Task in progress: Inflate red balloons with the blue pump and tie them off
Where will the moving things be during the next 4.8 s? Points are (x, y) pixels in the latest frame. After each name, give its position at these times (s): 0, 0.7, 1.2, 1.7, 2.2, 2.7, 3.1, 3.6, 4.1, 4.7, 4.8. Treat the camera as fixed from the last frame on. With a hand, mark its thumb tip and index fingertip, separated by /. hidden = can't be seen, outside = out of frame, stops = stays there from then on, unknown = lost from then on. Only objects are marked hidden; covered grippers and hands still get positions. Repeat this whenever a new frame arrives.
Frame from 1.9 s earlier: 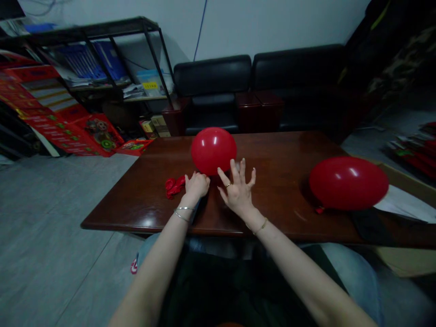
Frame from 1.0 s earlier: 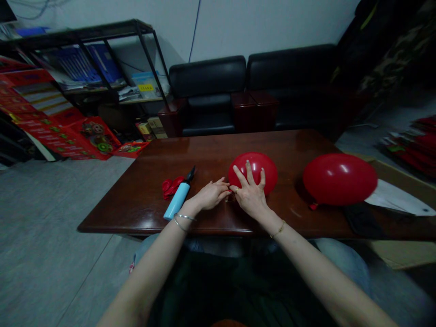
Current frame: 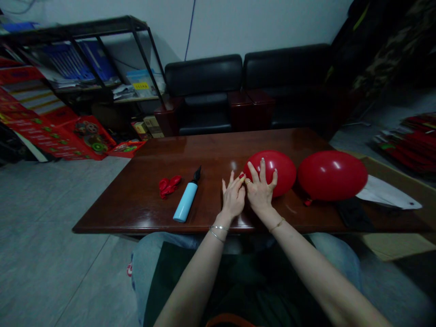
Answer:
inflated red balloon: (270, 174) (269, 176) (266, 177) (261, 175) (267, 175) (263, 174) (263, 174) (269, 175) stops
left hand: (242, 187)/(247, 176) (237, 183)/(237, 187) (236, 182)/(238, 192) (226, 176)/(230, 173) (234, 185)/(240, 180) (236, 186)/(236, 188) (235, 191)/(232, 194) (224, 187)/(223, 186) (231, 189)/(226, 191) (228, 185)/(227, 184) (227, 185)/(227, 182)
right hand: (245, 181)/(242, 178) (242, 185)/(238, 179) (240, 183)/(239, 179) (238, 183)/(236, 181) (241, 182)/(238, 180) (241, 186)/(239, 184) (239, 190)/(239, 191) (246, 190)/(243, 190) stops

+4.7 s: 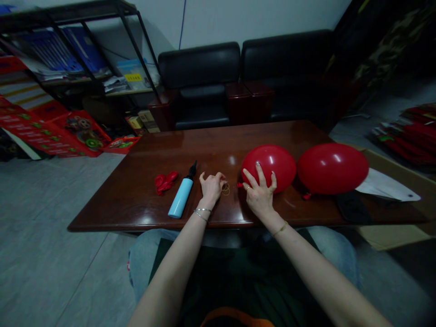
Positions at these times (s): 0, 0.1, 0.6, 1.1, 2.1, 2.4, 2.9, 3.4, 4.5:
inflated red balloon: (269, 169) (269, 169) (268, 169) (268, 169) (264, 169) (257, 169) (255, 171) stops
thin yellow rubber band: (225, 187) (225, 187) (227, 180) (230, 183) (235, 185) (232, 183) (233, 184) (235, 187) (243, 181)
left hand: (225, 180)/(224, 179) (225, 180)/(224, 178) (227, 179)/(229, 176) (228, 179)/(225, 179) (236, 186)/(235, 185) (233, 187)/(238, 180) (234, 192)/(236, 193) (235, 196)/(238, 198) (235, 184)/(237, 187)
right hand: (245, 185)/(241, 185) (245, 185)/(241, 185) (243, 185)/(240, 184) (244, 184)/(240, 184) (241, 184)/(236, 181) (240, 190)/(232, 180) (240, 188)/(233, 186) (245, 198)/(239, 196) (252, 179)/(248, 166)

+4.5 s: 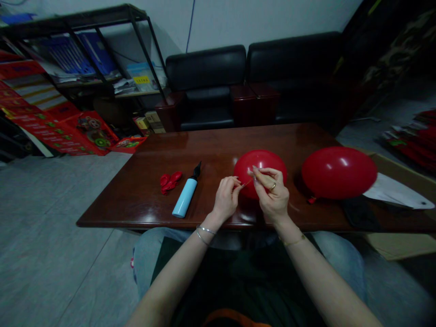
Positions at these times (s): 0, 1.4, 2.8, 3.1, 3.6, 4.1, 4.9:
inflated red balloon: (260, 174) (248, 171) (247, 176) (245, 177) (245, 180) (251, 178) (251, 170)
thin yellow rubber band: (247, 183) (243, 191) hidden (238, 196) (235, 188) (238, 180) hidden
left hand: (238, 186)/(241, 189) (245, 192)/(240, 194) (243, 200)/(239, 202) (235, 198)/(230, 198) (230, 182)/(231, 173) (245, 183)/(233, 163) (245, 187)/(249, 184)
right hand: (256, 181)/(252, 168) (242, 187)/(238, 187) (241, 197)/(240, 200) (247, 195)/(238, 197) (248, 193)/(242, 192) (248, 189)/(244, 178) (244, 192)/(243, 173)

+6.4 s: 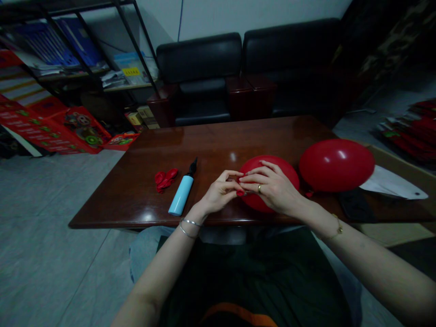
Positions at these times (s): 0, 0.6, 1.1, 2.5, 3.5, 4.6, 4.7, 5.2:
inflated red balloon: (270, 183) (271, 184) (264, 184) (247, 168) (226, 168) (234, 171) (231, 171) (233, 182)
thin yellow rubber band: hidden hidden (242, 190) hidden hidden hidden hidden (223, 180)
left hand: (243, 193)/(244, 195) (246, 196)/(246, 198) (237, 178)/(237, 178) (257, 187)/(269, 178) (228, 193)/(233, 194) (226, 219)/(232, 217) (222, 202)/(243, 204) (221, 179)/(210, 161)
right hand: (250, 188)/(238, 186) (250, 188)/(243, 191) (248, 205)/(258, 212) (257, 178)/(250, 173) (226, 190)/(223, 195) (238, 186)/(227, 187) (239, 187)/(228, 187) (236, 192)/(234, 189)

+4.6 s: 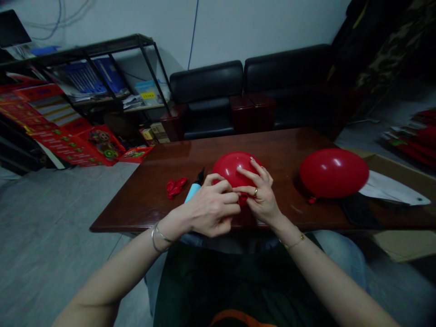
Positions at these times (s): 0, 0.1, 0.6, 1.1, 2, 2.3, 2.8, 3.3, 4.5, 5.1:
inflated red balloon: (238, 177) (236, 177) (238, 186) (229, 193) (234, 188) (231, 193) (233, 192) (227, 194) (234, 193) (241, 188)
thin yellow rubber band: hidden hidden (229, 184) (238, 181) hidden hidden hidden hidden (241, 187) hidden
left hand: (232, 217)/(237, 216) (229, 202)/(246, 204) (227, 183)/(218, 169) (237, 191)/(239, 178) (236, 194)/(242, 193) (233, 198)/(238, 196) (232, 202)/(240, 203) (233, 207)/(245, 211) (232, 192)/(233, 190) (234, 197)/(240, 188)
right hand: (242, 190)/(232, 191) (242, 190)/(233, 191) (240, 194)/(239, 191) (238, 187)/(232, 178) (239, 196)/(242, 178) (243, 196)/(236, 181) (245, 195)/(232, 197) (242, 202)/(242, 207) (238, 189)/(241, 175) (241, 193)/(236, 194)

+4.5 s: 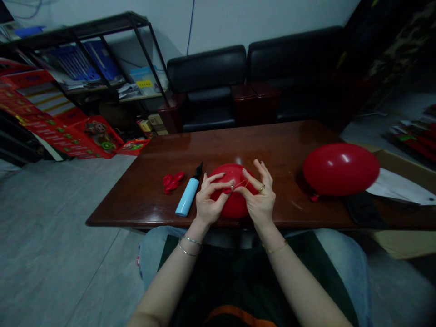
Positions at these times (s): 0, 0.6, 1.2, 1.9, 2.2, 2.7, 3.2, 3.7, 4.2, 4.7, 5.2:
inflated red balloon: (232, 190) (240, 185) (234, 186) (238, 184) (237, 186) (234, 187) (230, 186) (227, 184) stops
thin yellow rubber band: (240, 183) hidden hidden hidden (234, 195) (237, 185) (237, 186) (231, 188) (234, 189) stops
left hand: (230, 189)/(231, 187) (232, 194)/(239, 185) (237, 196)/(241, 196) (235, 205)/(234, 202) (229, 198)/(225, 198) (238, 191)/(233, 178) (239, 190)/(236, 177) (233, 188)/(234, 188) (233, 192)/(232, 193) (236, 193)/(235, 193) (233, 188)/(231, 191)
right hand: (236, 185)/(240, 171) (239, 190)/(235, 191) (240, 193)/(236, 194) (240, 196)/(236, 196) (241, 195)/(240, 195) (245, 194)/(241, 188) (242, 190)/(241, 187) (238, 194)/(234, 186) (234, 197)/(235, 185) (243, 192)/(238, 189) (241, 195)/(236, 190)

